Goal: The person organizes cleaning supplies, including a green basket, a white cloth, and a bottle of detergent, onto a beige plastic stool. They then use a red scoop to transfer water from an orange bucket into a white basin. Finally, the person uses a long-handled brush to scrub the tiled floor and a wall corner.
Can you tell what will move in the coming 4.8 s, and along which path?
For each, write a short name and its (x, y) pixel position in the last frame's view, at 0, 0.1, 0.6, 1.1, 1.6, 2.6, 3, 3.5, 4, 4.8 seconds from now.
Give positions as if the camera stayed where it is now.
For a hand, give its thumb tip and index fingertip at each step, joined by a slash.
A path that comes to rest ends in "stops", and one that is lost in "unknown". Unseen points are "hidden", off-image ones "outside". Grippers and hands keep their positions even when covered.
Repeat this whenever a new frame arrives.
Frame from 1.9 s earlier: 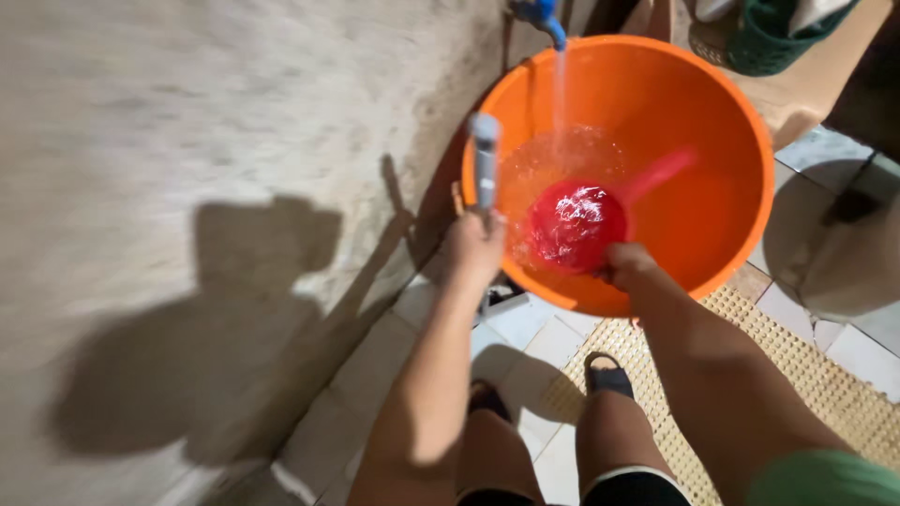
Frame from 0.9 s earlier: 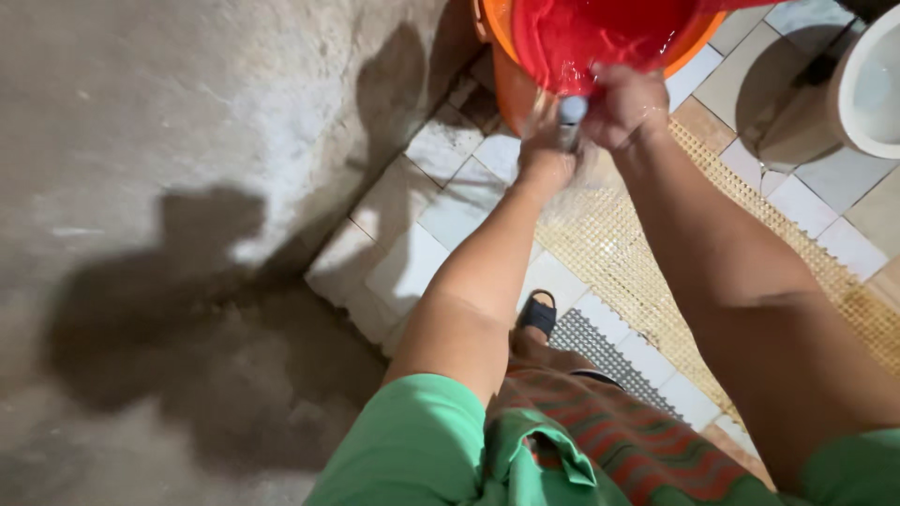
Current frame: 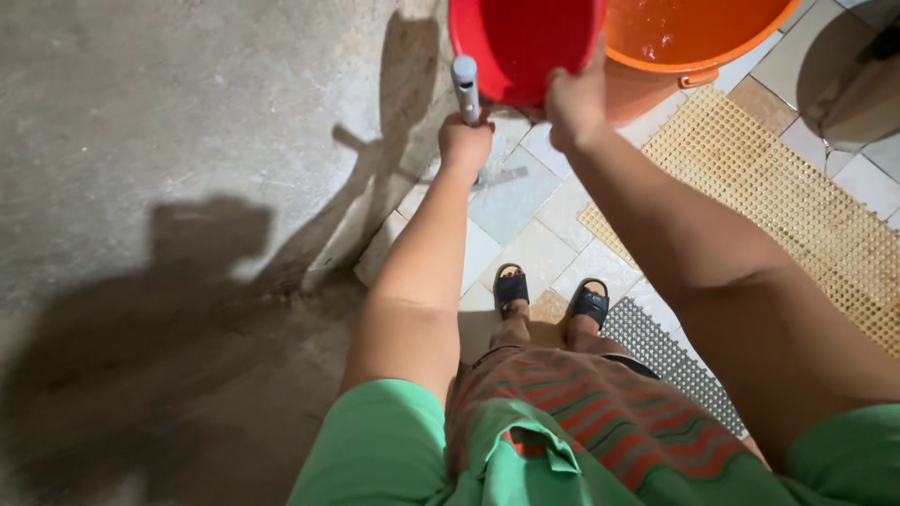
long-handled gray scrub brush: (470, 112) (465, 121) (426, 124) (495, 162) (582, 225) (735, 312) (633, 240) (557, 219) (462, 317) (414, 314)
red water scoop: (526, 42) (509, 46) (522, 45) hidden hidden hidden hidden hidden (657, 40) (657, 40)
left hand: (488, 122)/(482, 118) (479, 131)/(477, 127) (443, 132)/(436, 133) (505, 156)/(509, 148) (621, 255)/(621, 245) (722, 322)/(718, 338) (624, 244)/(625, 252) (560, 226)/(564, 229) (486, 289)/(494, 285) (443, 291)/(445, 287)
right hand: (553, 77)/(579, 28) (540, 91)/(583, 28) (538, 97)/(548, 64) (608, 104)/(596, 107) (647, 260)/(641, 270) (737, 354)/(734, 353) (635, 268)/(634, 270) (561, 252)/(554, 247) (491, 298)/(489, 300) (454, 317)/(451, 319)

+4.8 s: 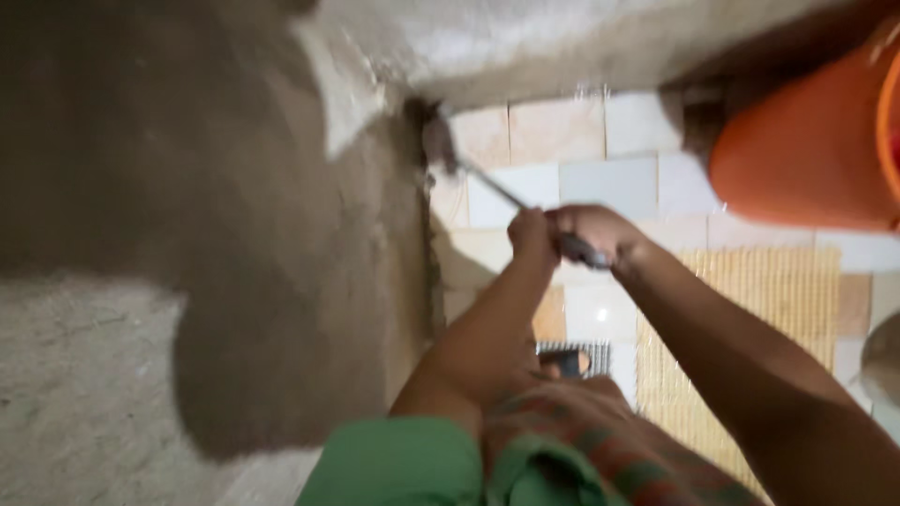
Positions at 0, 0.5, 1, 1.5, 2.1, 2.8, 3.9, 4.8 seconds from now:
long-handled gray scrub brush: (509, 198) (515, 213) (589, 184) (513, 233) (587, 257) (678, 279) (820, 190) (800, 93)
left hand: (542, 204)/(545, 203) (550, 217)/(551, 218) (629, 197)/(630, 209) (550, 233)/(555, 240) (621, 266)/(622, 271) (689, 310)/(679, 322) (822, 211)/(818, 231) (769, 126)/(769, 142)
right hand: (559, 230)/(551, 230) (555, 250)/(544, 247) (632, 207)/(628, 217) (577, 258)/(563, 259) (652, 298)/(639, 296) (704, 319)/(689, 319) (852, 252)/(844, 244) (770, 115)/(766, 115)

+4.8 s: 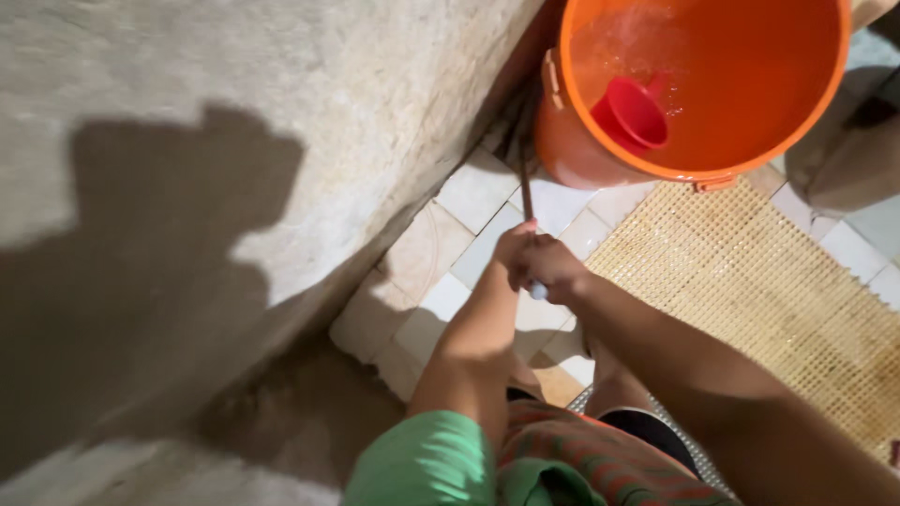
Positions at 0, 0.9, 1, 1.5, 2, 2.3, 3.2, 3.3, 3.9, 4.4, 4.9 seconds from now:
long-handled gray scrub brush: (527, 204) (510, 238) (516, 251) (530, 325) (558, 250) (557, 226) (579, 263) (579, 277) (643, 319) (566, 489) outside
left hand: (537, 220)/(548, 232) (531, 240)/(540, 256) (533, 240)/(544, 255) (545, 294)/(557, 295) (591, 208)/(602, 213) (615, 173)/(622, 176) (622, 227)/(625, 224) (625, 232)/(627, 227) (607, 214)/(613, 218) (557, 309)/(528, 298) (372, 393)/(379, 405)
right hand: (516, 267)/(516, 257) (516, 286)/(512, 286) (516, 292)/(509, 296) (574, 333)/(572, 339) (619, 216)/(617, 220) (624, 186)/(626, 191) (638, 257)/(636, 271) (636, 257)/(634, 268) (628, 248)/(623, 261) (560, 333)/(559, 344) (338, 471)/(339, 497)

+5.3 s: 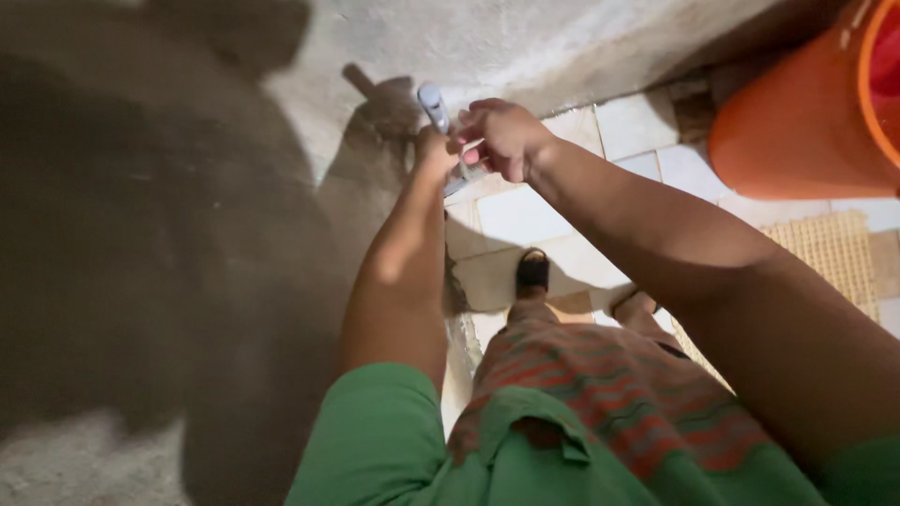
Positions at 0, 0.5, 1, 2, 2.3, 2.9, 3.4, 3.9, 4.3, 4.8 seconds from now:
long-handled gray scrub brush: (444, 132) (383, 117) (444, 150) hidden hidden hidden hidden hidden hidden hidden
left hand: (459, 139)/(456, 141) (444, 138)/(432, 133) (606, 166)/(593, 145) outside outside outside outside outside outside outside
right hand: (465, 118)/(460, 120) (445, 112)/(431, 105) (703, 143)/(699, 120) outside outside outside outside outside outside outside

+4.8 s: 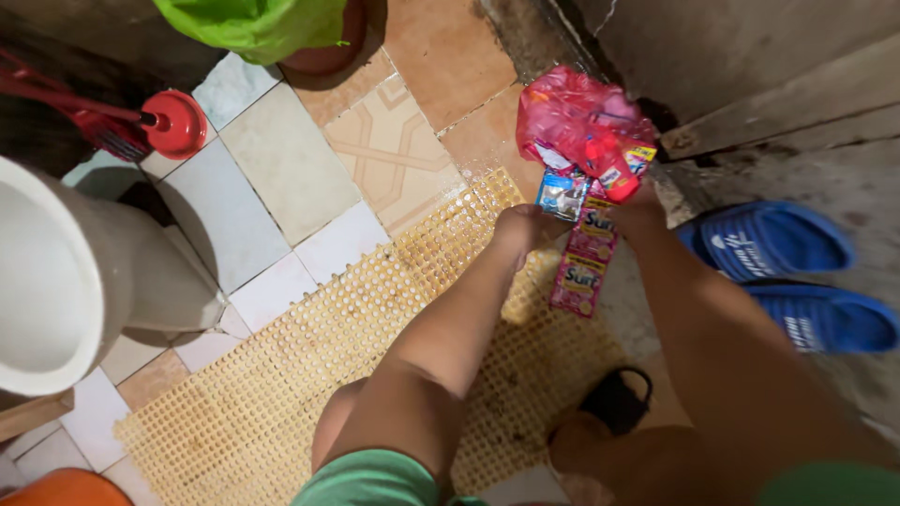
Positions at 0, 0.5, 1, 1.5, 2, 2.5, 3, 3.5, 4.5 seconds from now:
red bottle with green cap: (609, 164) (606, 186) (600, 200) (552, 212) (557, 227) (564, 225) (532, 218) (508, 229) (450, 182)
strip of pink Surf detergent sachets: (591, 246) (591, 246) (591, 246) (604, 225) (604, 207) (576, 214) (556, 204) (531, 217) (491, 150)
pink plastic bag of supplies: (574, 117) (574, 117) (574, 117) (574, 117) (574, 117) (574, 117) (579, 117) (577, 117) (584, 133)
blue sachet strip: (561, 194) (561, 194) (561, 194) (561, 194) (561, 194) (579, 178) (598, 161) (550, 175) (527, 186)
left hand: (547, 216)/(553, 215) (557, 214)/(554, 205) (610, 218)/(599, 166) (557, 228)/(553, 208) (566, 243)/(572, 214) (569, 247)/(572, 212) (539, 244)/(540, 211) (510, 250)/(518, 227) (478, 182)/(476, 160)
right hand: (603, 214)/(629, 197) (583, 221)/(610, 205) (595, 193)/(602, 185) (585, 248)/(594, 244) (574, 240)/(577, 233) (572, 185)/(572, 181) (582, 148)/(574, 166) (567, 153)/(565, 161) (558, 197)/(557, 193)

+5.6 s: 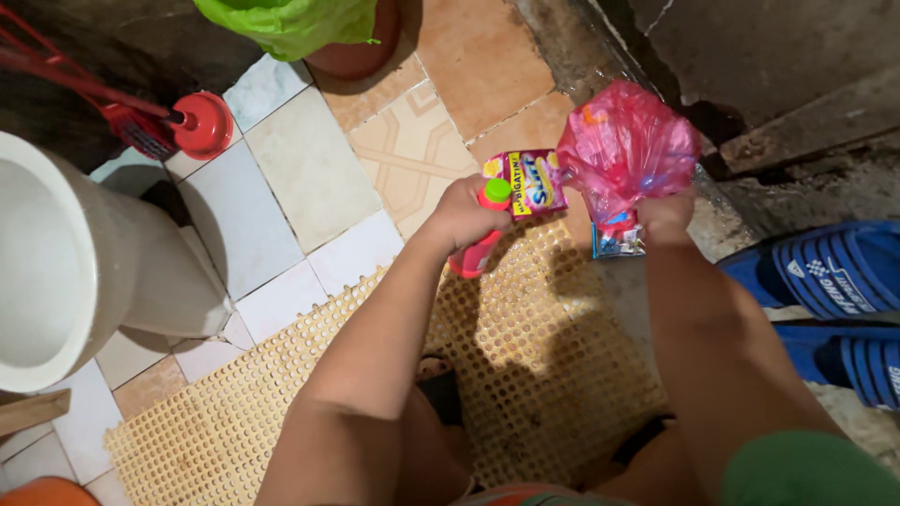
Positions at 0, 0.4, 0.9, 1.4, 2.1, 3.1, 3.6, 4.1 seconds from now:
red bottle with green cap: (484, 225) (481, 224) (448, 210) (401, 229) (437, 244) hidden hidden hidden
strip of pink Surf detergent sachets: (529, 183) (526, 178) (492, 163) (438, 181) (495, 223) hidden hidden hidden
pink plastic bag of supplies: (629, 146) (633, 145) (601, 138) (491, 245) (481, 289) hidden hidden hidden
blue sachet strip: (617, 239) (618, 236) (553, 231) (514, 284) (497, 338) hidden hidden hidden
left hand: (508, 221)/(506, 197) (505, 220)/(504, 198) (475, 207)/(471, 181) (425, 225)/(424, 207) (454, 255)/(471, 230) unknown
right hand: (655, 194)/(660, 185) (651, 193)/(655, 181) (565, 195)/(561, 177) (505, 258)/(494, 225) (496, 244)/(482, 208) unknown

